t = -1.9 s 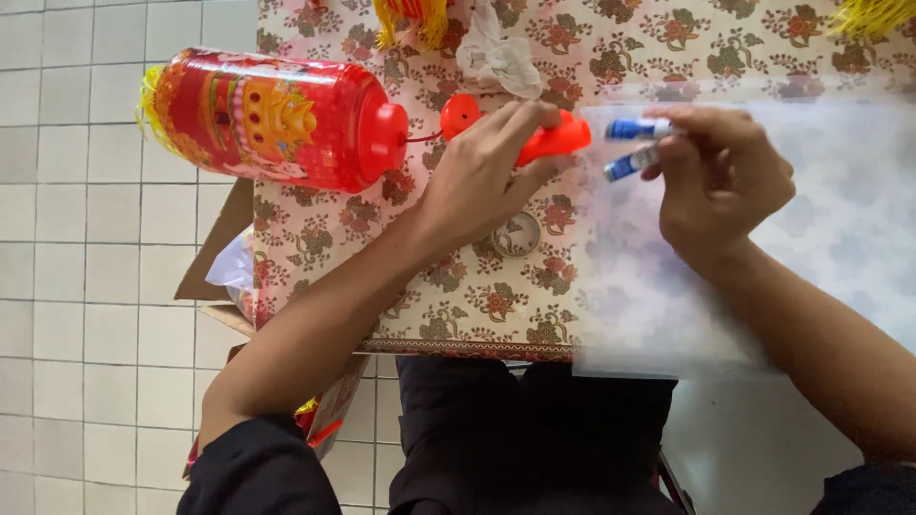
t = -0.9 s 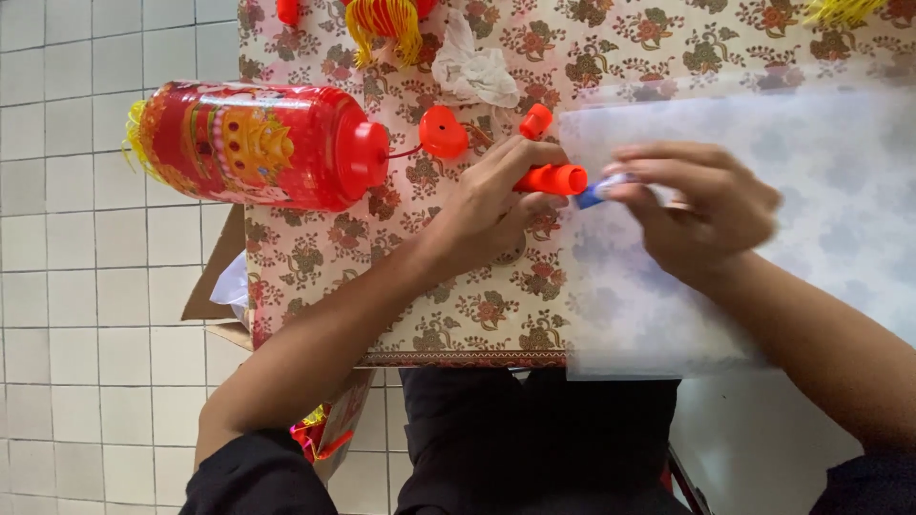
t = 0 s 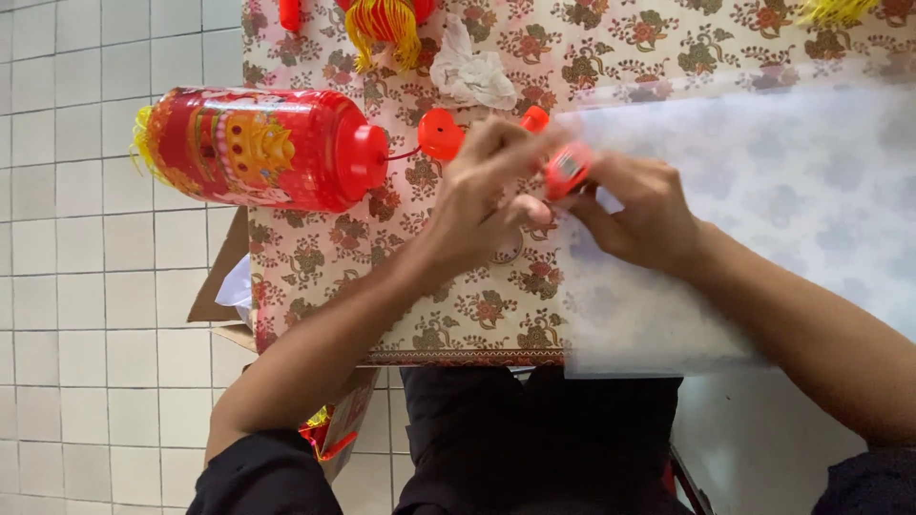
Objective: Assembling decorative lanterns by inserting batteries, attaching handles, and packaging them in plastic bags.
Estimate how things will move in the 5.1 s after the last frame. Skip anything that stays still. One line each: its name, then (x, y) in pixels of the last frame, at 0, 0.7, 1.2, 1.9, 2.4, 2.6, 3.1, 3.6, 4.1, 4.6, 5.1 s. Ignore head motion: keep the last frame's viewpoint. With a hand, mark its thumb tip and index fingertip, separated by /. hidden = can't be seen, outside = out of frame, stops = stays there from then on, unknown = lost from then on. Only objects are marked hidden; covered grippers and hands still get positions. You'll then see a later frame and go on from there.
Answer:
orange-red plastic handle tube: (568, 172) (616, 105) (610, 140) (620, 158) (615, 169) (602, 179) (610, 173) (609, 170) (603, 172) (600, 182) (598, 182)
blue and white battery: (568, 166) (577, 86) hidden hidden hidden hidden hidden hidden hidden hidden hidden
left hand: (548, 194)/(555, 130) (519, 146)/(527, 119) (532, 166)/(544, 129) (540, 179)/(551, 152) (546, 192)/(550, 169) (548, 194)/(556, 172) (548, 192)/(557, 166) (545, 186)/(551, 162) (546, 190)/(546, 160) (552, 197)/(549, 181) (556, 196)/(549, 186)
right hand: (556, 192)/(561, 179) (642, 129)/(609, 130) (609, 144)/(620, 121) (608, 155)/(604, 141) (587, 177)/(596, 153) (600, 163)/(602, 186) (626, 136)/(616, 132) (621, 134)/(615, 167) (612, 153)/(607, 169) (596, 173)/(594, 179) (583, 182)/(587, 180)

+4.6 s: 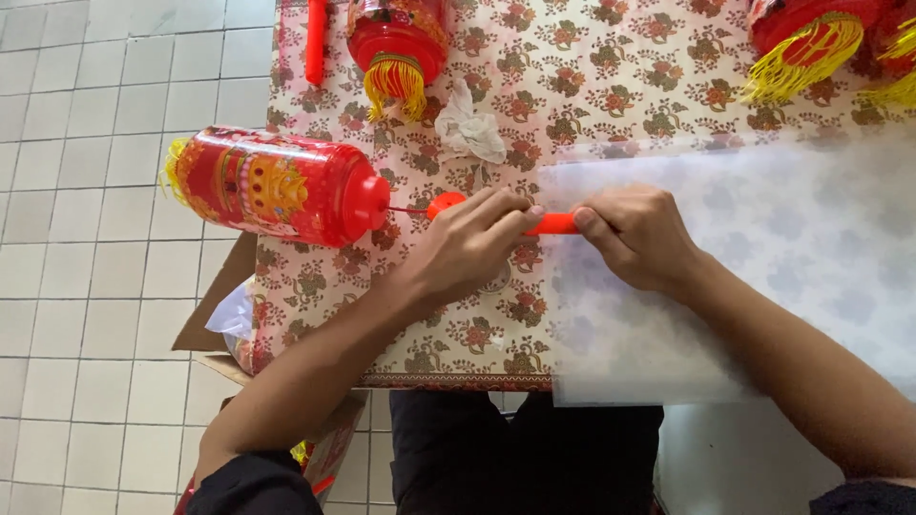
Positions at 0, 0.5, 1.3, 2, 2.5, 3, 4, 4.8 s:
red decorated lantern with yellow tassel: (275, 186) (275, 186) (275, 186) (296, 164) (517, 159) (466, 156) (354, 126) (350, 132)
orange-red plastic handle tube: (578, 223) (577, 223) (580, 222) (593, 170) (668, 144) (670, 149) (649, 139) (574, 206)
left hand: (537, 234)/(534, 220) (540, 233)/(534, 224) (546, 234)/(534, 201) (336, 228)/(300, 107) (457, 153)/(492, 152) (394, 125)/(425, 135) (392, 188)/(344, 74) (551, 220)/(540, 185)
right hand: (574, 215)/(574, 221) (564, 223)/(568, 222) (551, 239)/(554, 209) (595, 179)/(581, 174) (660, 148)/(649, 132) (689, 138)/(651, 152) (649, 136)/(642, 138) (567, 212)/(566, 190)

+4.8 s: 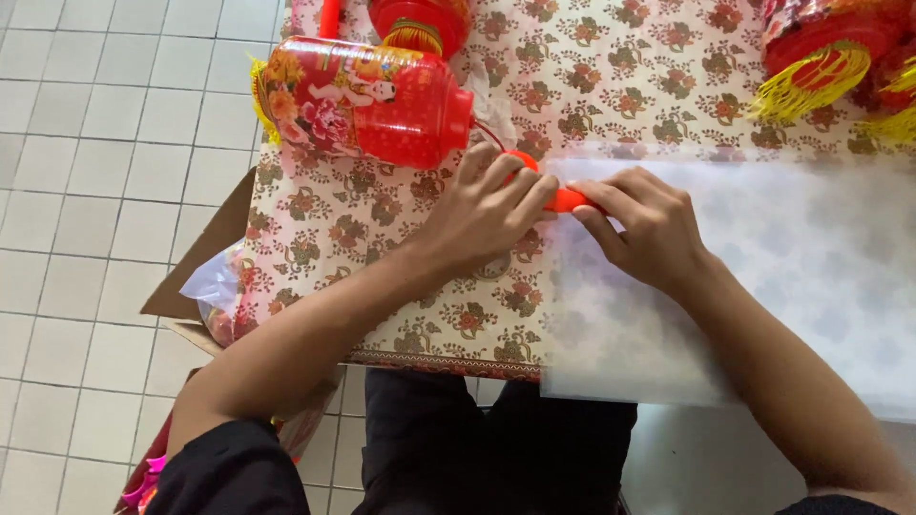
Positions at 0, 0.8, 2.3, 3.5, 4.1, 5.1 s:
orange-red plastic handle tube: (581, 202) (584, 209) (579, 210) (586, 215) (582, 217) (555, 239)
left hand: (557, 213)/(550, 178) (553, 205)/(552, 178) (562, 206)/(543, 187) (566, 221)/(561, 192) (565, 224)/(551, 199) (540, 174)/(538, 144)
right hand: (573, 207)/(574, 185) (565, 212)/(568, 190) (556, 214)/(568, 191) (568, 209)/(581, 199) (565, 211)/(575, 201) (511, 255)/(506, 264)

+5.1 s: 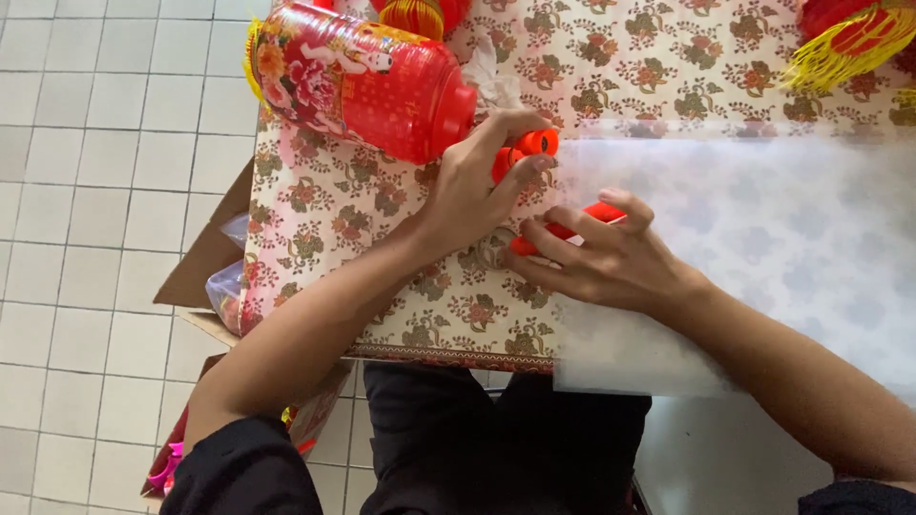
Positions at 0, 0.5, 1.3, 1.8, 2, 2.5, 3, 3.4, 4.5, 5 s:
orange-red plastic handle tube: (570, 226) (584, 204) (566, 230) (563, 226) (571, 218) (606, 174) (608, 188) (604, 198) (625, 191) (610, 201)
left hand: (553, 157)/(550, 124) (542, 157)/(538, 126) (542, 169)/(540, 145) (539, 169)/(537, 137) (540, 167)/(535, 137) (554, 183)/(554, 149) (568, 201)/(568, 170) (567, 200)/(571, 172) (560, 180)/(567, 159) (561, 199)/(572, 182)
right hand: (523, 244)/(518, 254) (545, 206)/(523, 220) (518, 253)/(484, 255) (530, 234)/(514, 255) (534, 228)/(523, 252) (580, 170)/(592, 164) (579, 194)/(577, 176) (574, 201)/(583, 177) (604, 182)/(584, 181) (581, 197)/(579, 168)

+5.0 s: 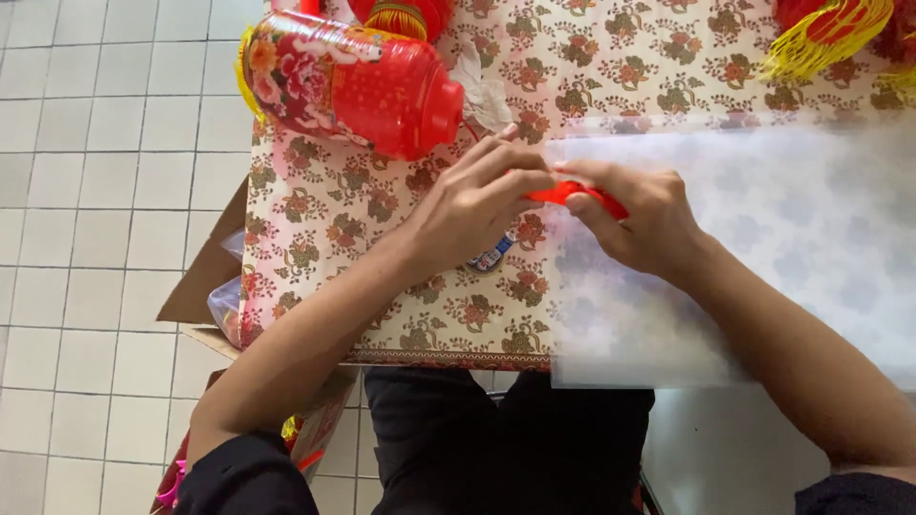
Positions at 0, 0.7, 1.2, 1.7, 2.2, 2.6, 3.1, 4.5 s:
red decorated lantern with yellow tassel: (351, 84) (351, 84) (351, 84) (351, 84) (351, 84) (351, 84) (383, 75) (429, 109)
orange-red plastic handle tube: (594, 199) (596, 179) (601, 148) (595, 146) (593, 168) (597, 184) (642, 157) hidden
crumpled white tissue: (481, 90) (481, 90) (481, 90) (481, 90) (481, 90) (481, 90) (481, 90) (556, 59)
left hand: (546, 199)/(555, 182) (545, 186)/(552, 159) (535, 173)/(538, 138) (534, 170)/(531, 133) (539, 180)/(537, 151) (518, 190)/(526, 128) (404, 163)/(325, 10) (381, 117)/(439, 67)
right hand: (566, 196)/(562, 167) (606, 160)/(599, 125) (655, 136)/(630, 122) (628, 140)/(615, 127) (576, 180)/(585, 142) (609, 168)/(606, 200) (664, 134)/(619, 159) (549, 52)/(544, 47)

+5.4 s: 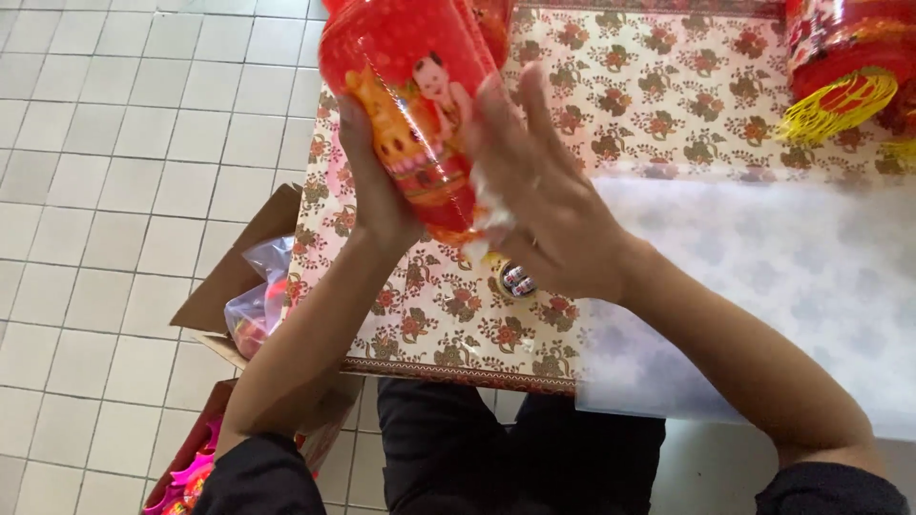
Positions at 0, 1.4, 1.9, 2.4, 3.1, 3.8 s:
red decorated lantern with yellow tassel: (415, 112) (563, 138) (497, 77) (571, 124) (531, 125) (528, 131)
orange-red plastic handle tube: hidden (474, 182) (434, 128) (471, 146) (463, 152) (456, 158)
crumpled white tissue: (484, 207) (644, 87) (649, 73) (653, 60) (581, 189) (587, 103)
left hand: (357, 105)/(441, 66) (509, 204)/(492, 81) (471, 118)/(422, 48) (559, 215)/(519, 132) (457, 139)/(444, 55) (501, 163)/(463, 77)
right hand: (474, 216)/(488, 132) (629, 99)/outside (462, 190)/(448, 131) (664, 61)/outside (574, 222)/(621, 107) (563, 111)/(578, 43)

